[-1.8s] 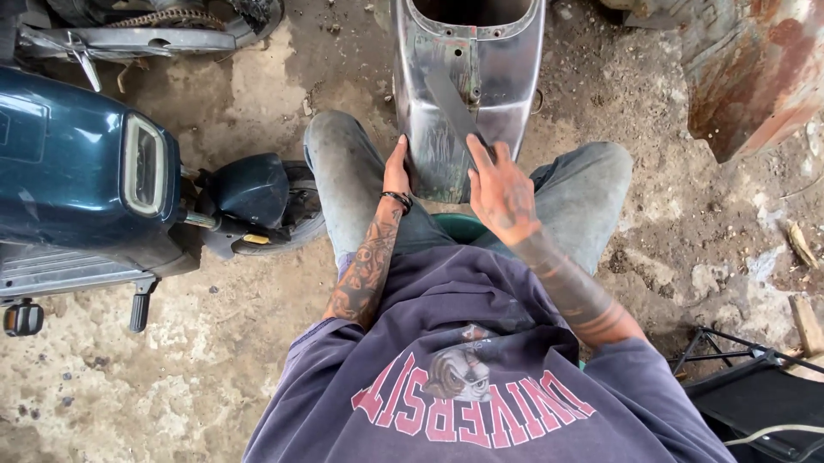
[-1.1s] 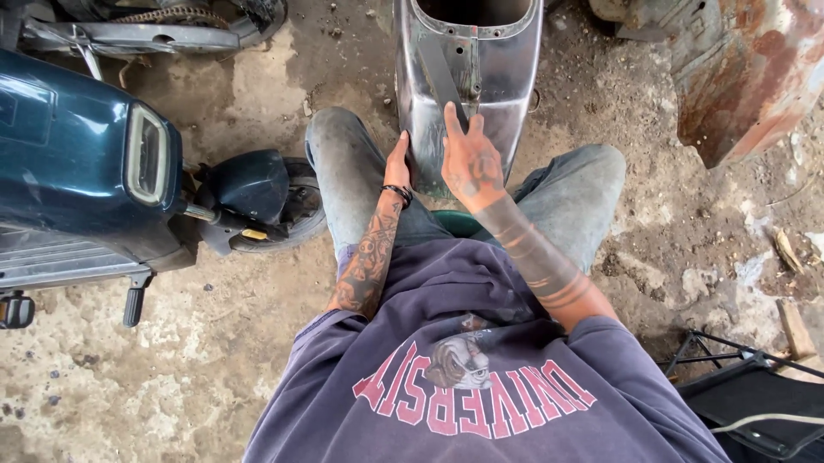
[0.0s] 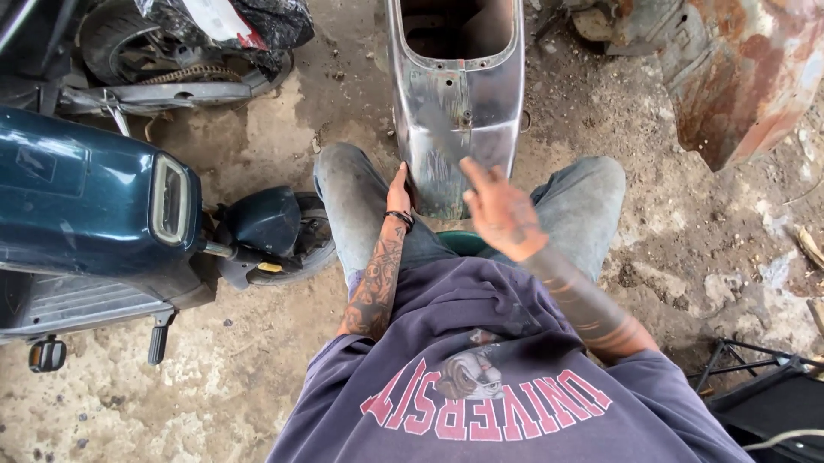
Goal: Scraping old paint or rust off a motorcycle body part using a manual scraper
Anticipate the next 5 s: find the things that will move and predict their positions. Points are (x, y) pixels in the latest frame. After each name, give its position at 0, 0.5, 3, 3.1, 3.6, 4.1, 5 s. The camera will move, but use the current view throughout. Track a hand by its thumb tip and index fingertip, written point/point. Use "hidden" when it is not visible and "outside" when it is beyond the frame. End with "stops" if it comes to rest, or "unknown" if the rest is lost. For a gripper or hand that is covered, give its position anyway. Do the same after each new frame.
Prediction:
dark grey wire brush: (452, 145) (544, 169) hidden outside (471, 205) (466, 211) (474, 193)
left hand: (408, 161)/(408, 161) (456, 139)/(435, 103) (463, 213)/(449, 169) (464, 210)/(450, 168) (388, 168)/(400, 166) (400, 168)/(405, 164) (409, 172)/(403, 170)
right hand: (463, 196)/(457, 163) (536, 208)/(546, 178) unknown

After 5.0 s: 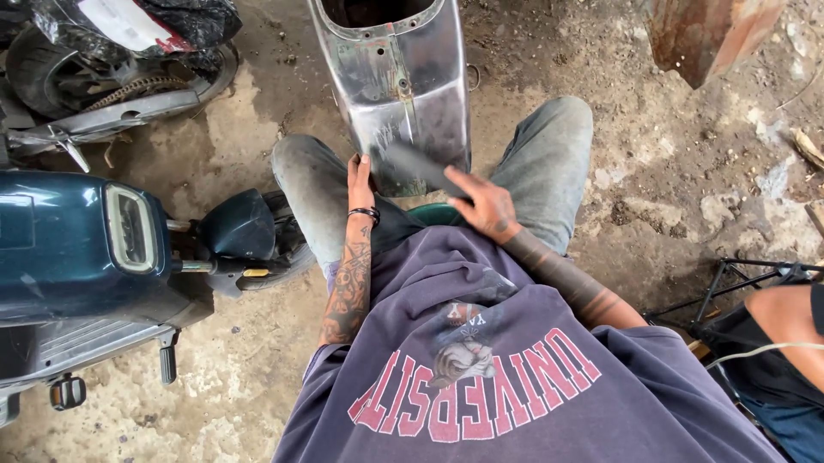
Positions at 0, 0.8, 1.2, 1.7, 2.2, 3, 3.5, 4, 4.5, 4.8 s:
dark grey wire brush: (427, 168) (415, 181) (426, 175) (436, 171) (435, 160) (429, 170) (412, 144) (411, 166) (421, 151) (425, 142)
left hand: (363, 158)/(360, 155) (361, 159)/(358, 156) (389, 159)/(357, 154) (397, 154)/(339, 140) (396, 143)/(332, 122) (391, 152)/(333, 143) (371, 123)/(315, 118) (370, 150)/(343, 150) (329, 158)/(365, 149) (330, 158)/(367, 151)
right hand: (451, 204)/(446, 171) (447, 206)/(439, 175) (449, 204)/(442, 170) (467, 195)/(457, 165) (465, 189)/(454, 158) (461, 201)/(447, 170) (441, 178)/(432, 145) (441, 192)/(432, 162) (442, 188)/(436, 157) (444, 186)/(440, 153)

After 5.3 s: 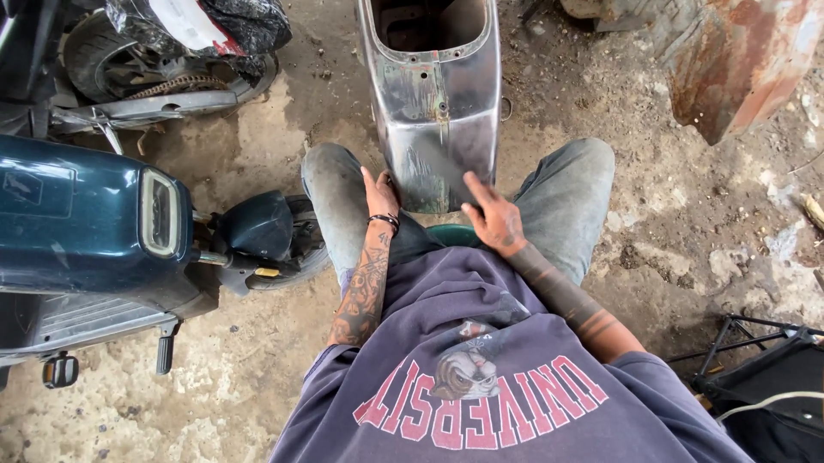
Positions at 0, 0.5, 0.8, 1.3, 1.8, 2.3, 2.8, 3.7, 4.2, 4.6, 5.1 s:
dark grey wire brush: (448, 167) (433, 205) (431, 203) (441, 184) (430, 167) (451, 166) (440, 174) (396, 117) (448, 177) (435, 145) (464, 150)
left hand: (360, 169)/(396, 166) (361, 171)/(396, 171) (360, 170)/(395, 170) (409, 163)/(379, 158) (399, 164)/(376, 163) (389, 153)/(381, 160) (383, 154)/(371, 156) (368, 98)/(317, 92) (433, 160)/(360, 129) (418, 124)/(348, 93) (391, 158)/(374, 153)
right hand: (465, 211)/(463, 179) (464, 219)/(453, 192) (462, 219)/(451, 193) (463, 214)/(458, 182) (458, 201)/(451, 172) (475, 201)/(471, 177) (466, 204)/(459, 183) (428, 154)/(421, 125) (480, 203)/(473, 178) (463, 177)/(460, 146) (480, 186)/(478, 158)

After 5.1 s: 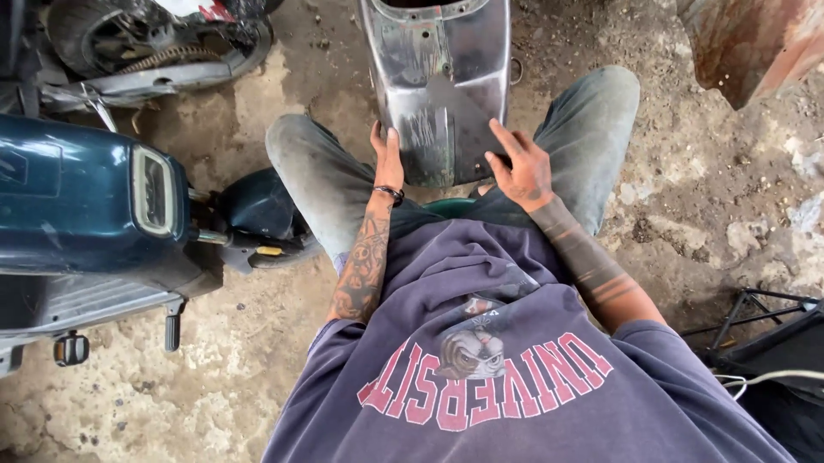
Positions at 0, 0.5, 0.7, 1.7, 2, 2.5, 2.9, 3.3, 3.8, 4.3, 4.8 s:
dark grey wire brush: (469, 116) (441, 149) (461, 120) (496, 129) (475, 125) (467, 132) (461, 144) (464, 149) (463, 150) (455, 160) (449, 171)
left hand: (390, 126)/(372, 122) (375, 123)/(374, 124) (377, 116)/(379, 117) (433, 140)/(366, 113) (409, 133)/(355, 123) (394, 129)/(352, 127) stops
right hand: (486, 156)/(484, 125) (480, 169)/(469, 144) (483, 162)/(478, 135) (502, 152)/(510, 134) (486, 152)/(495, 120) (486, 156)/(483, 125) (482, 168)/(473, 139) (484, 171)/(475, 142) (483, 172)/(475, 144) (481, 172)/(469, 146) (478, 180)/(463, 154)

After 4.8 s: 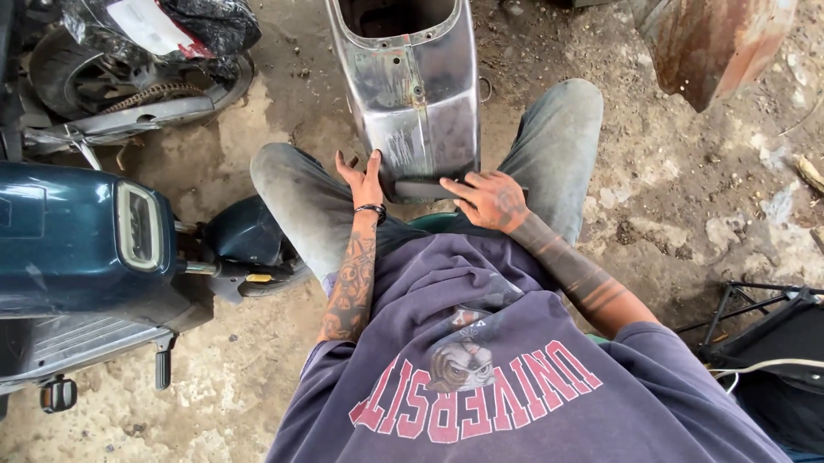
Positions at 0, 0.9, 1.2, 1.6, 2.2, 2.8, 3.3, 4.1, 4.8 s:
dark grey wire brush: (431, 190) (435, 174) (430, 188) (438, 168) (429, 185) (441, 159) (434, 167) (424, 182) (437, 155)
right hand: (460, 197)/(444, 173) (460, 188)/(450, 164) (457, 193)/(442, 168) (460, 188)/(448, 164) (456, 194)/(443, 173) (459, 187)/(449, 159) (456, 187)/(443, 161) (452, 193)/(439, 170) (456, 181)/(446, 153)

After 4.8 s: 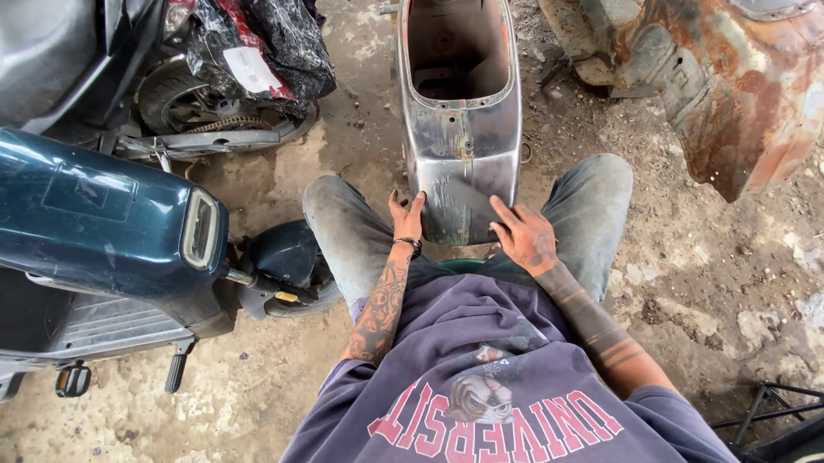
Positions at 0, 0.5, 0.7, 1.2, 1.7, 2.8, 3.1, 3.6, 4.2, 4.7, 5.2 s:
dark grey wire brush: (478, 202) (479, 198) (463, 218) (459, 236) (466, 215) (475, 202) (472, 205) (473, 201) (474, 200) (458, 220) (455, 224)
right hand: (492, 228)/(486, 202) (491, 231)/(486, 202) (487, 235)/(477, 212) (483, 239)/(470, 215) (486, 232)/(478, 208) (490, 228)/(484, 202) (488, 229)/(482, 204) (485, 230)/(478, 203) (486, 231)/(480, 203) (480, 237)/(472, 214) (480, 237)/(470, 213)

